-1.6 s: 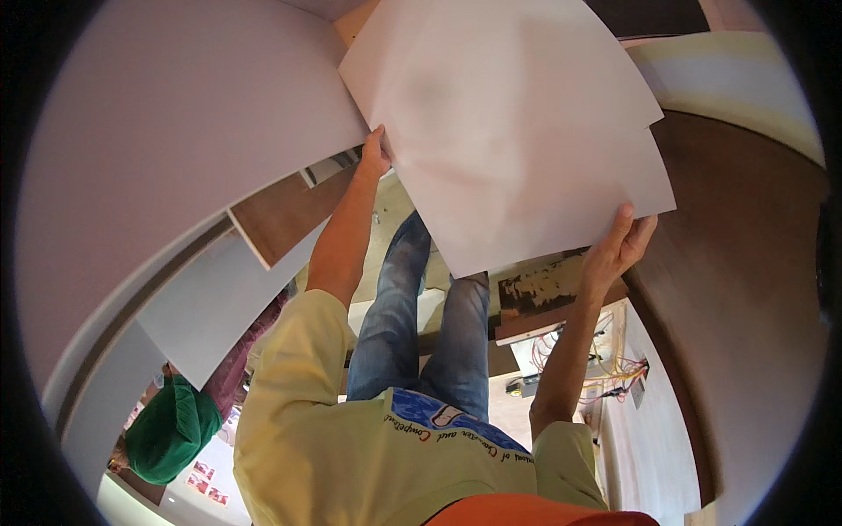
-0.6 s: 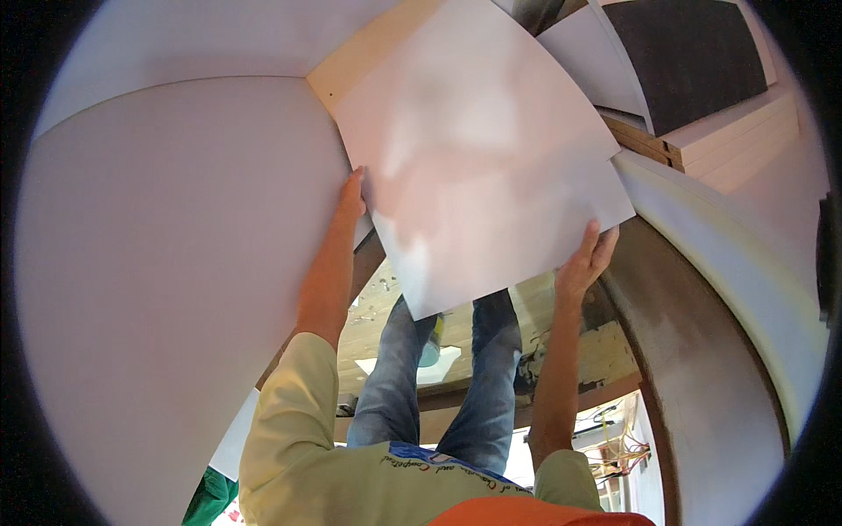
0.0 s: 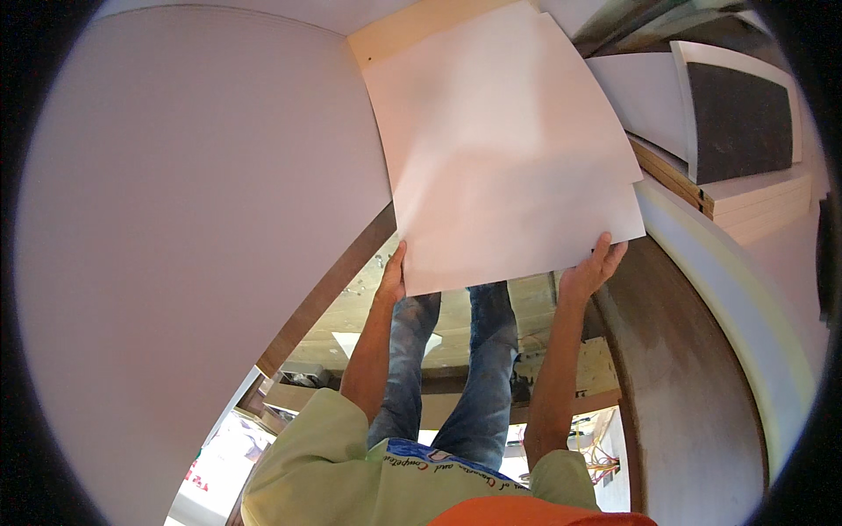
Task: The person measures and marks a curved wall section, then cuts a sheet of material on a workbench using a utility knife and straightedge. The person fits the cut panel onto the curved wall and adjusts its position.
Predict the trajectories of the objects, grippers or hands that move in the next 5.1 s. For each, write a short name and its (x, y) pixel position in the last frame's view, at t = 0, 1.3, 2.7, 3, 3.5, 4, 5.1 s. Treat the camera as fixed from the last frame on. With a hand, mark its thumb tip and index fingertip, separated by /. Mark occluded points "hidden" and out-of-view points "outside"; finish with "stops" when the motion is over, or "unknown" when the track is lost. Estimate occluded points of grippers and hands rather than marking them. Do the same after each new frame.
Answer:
white laminate sheet: (497, 145) (484, 121) (478, 110) (479, 104) (489, 103) (490, 105) (475, 95)
left hand: (402, 240)/(414, 239) (392, 213)/(400, 206) (404, 201)/(403, 202) (404, 200)/(404, 202) (424, 182)/(422, 180) (569, 129)/(580, 120) (579, 137)/(584, 125)
right hand: (608, 233)/(618, 224) (591, 194)/(602, 183) (569, 174)/(553, 184) (575, 174)/(560, 181) (572, 171)/(560, 178) (566, 166)/(558, 175) (571, 171)/(564, 179)

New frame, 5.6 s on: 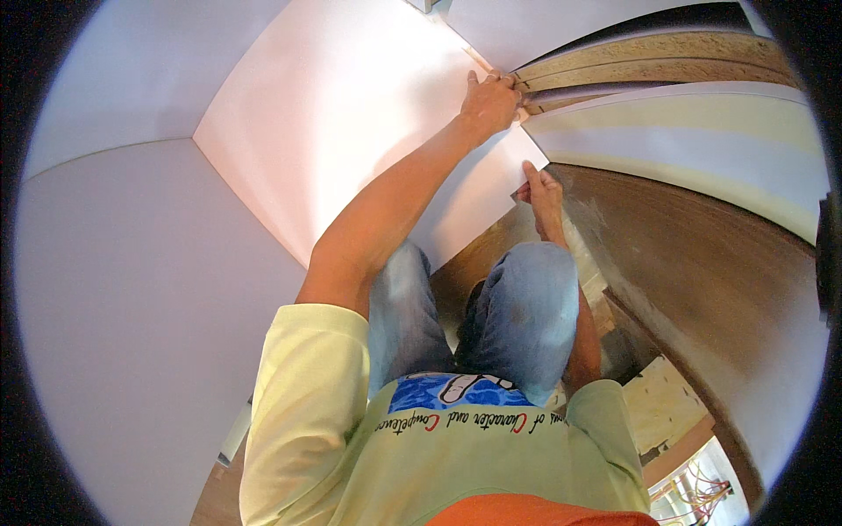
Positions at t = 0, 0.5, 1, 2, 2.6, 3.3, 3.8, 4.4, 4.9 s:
left hand: (513, 116)/(515, 100) (476, 111)/(483, 88) (397, 10)/outside (387, 3)/outside (401, 13)/outside (383, 5)/outside (383, 6)/outside outside (373, 8)/outside

